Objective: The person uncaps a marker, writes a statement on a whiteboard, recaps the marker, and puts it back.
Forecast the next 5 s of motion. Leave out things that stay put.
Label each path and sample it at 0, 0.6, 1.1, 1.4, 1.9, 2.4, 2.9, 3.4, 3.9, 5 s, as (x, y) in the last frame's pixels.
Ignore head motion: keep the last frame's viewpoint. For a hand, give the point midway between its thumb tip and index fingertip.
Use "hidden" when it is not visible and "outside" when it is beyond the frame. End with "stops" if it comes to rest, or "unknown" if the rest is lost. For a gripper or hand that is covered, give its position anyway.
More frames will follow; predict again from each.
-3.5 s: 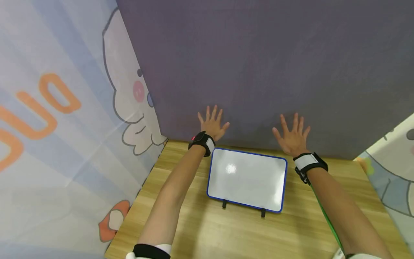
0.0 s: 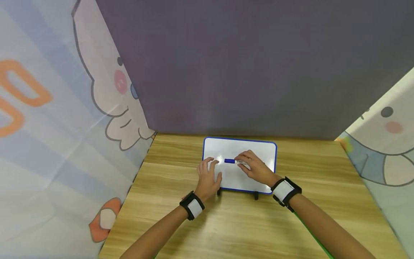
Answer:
white marker with blue end: (242, 163) (228, 165) (225, 167) (226, 168) (225, 171) (235, 167) (244, 163) (245, 163) (244, 163) (238, 162)
blue marker cap: (229, 161) (216, 166) (215, 165) (215, 167) (207, 165) (200, 164) (193, 163) (191, 169) stops
right hand: (237, 165) (221, 170) (219, 170) (220, 172) (220, 175) unknown

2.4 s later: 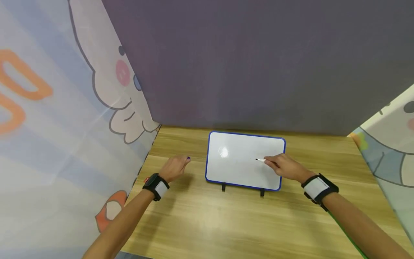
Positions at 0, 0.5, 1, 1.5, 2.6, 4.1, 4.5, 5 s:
white marker with blue end: (241, 165) (251, 161) (252, 161) (251, 161) (245, 160) (246, 146) (244, 147) (236, 151)
blue marker cap: (205, 161) (198, 160) (196, 165) (195, 169) (196, 169) (196, 169) (196, 169) hidden

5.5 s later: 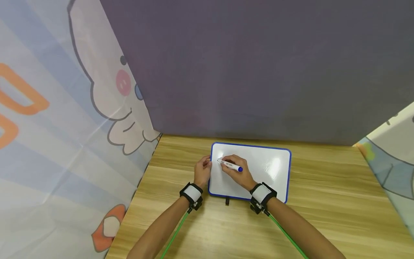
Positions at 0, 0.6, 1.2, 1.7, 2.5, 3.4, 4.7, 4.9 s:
white marker with blue end: (231, 165) (230, 165) (229, 167) (229, 174) (231, 169) (233, 167) (235, 171) (235, 171)
right hand: (222, 165) (221, 165) (221, 167) (220, 174) (223, 170) (224, 166) (226, 170) (226, 170)

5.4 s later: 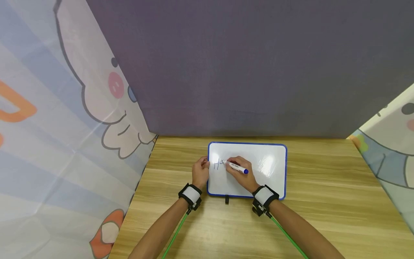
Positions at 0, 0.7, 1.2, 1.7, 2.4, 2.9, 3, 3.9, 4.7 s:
white marker with blue end: (236, 167) (239, 170) (239, 166) (239, 168) (241, 171) (243, 167) (243, 167) (246, 172) (246, 169)
right hand: (226, 166) (229, 170) (230, 166) (229, 167) (231, 171) (233, 165) (233, 165) (235, 171) (236, 169)

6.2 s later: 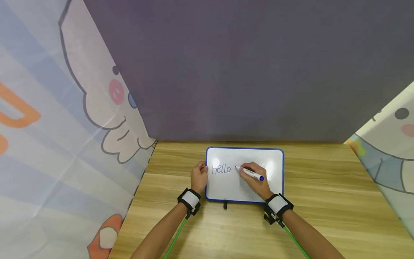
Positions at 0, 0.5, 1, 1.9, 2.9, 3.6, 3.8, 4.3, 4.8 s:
white marker with blue end: hidden (249, 174) (250, 176) (252, 176) (256, 175) (255, 175) (255, 177) (256, 175) (258, 175)

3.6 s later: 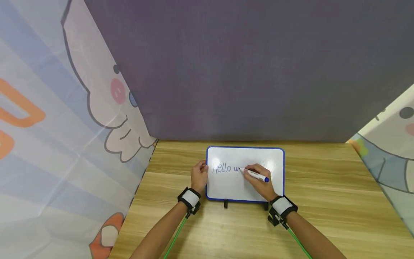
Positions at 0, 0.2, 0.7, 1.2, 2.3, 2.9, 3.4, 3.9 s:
white marker with blue end: (255, 174) (255, 176) (256, 175) (258, 174) (259, 174) (263, 173) (263, 171) (263, 177)
right hand: (246, 173) (246, 175) (246, 173) (248, 172) (250, 173) (252, 171) (254, 169) (253, 175)

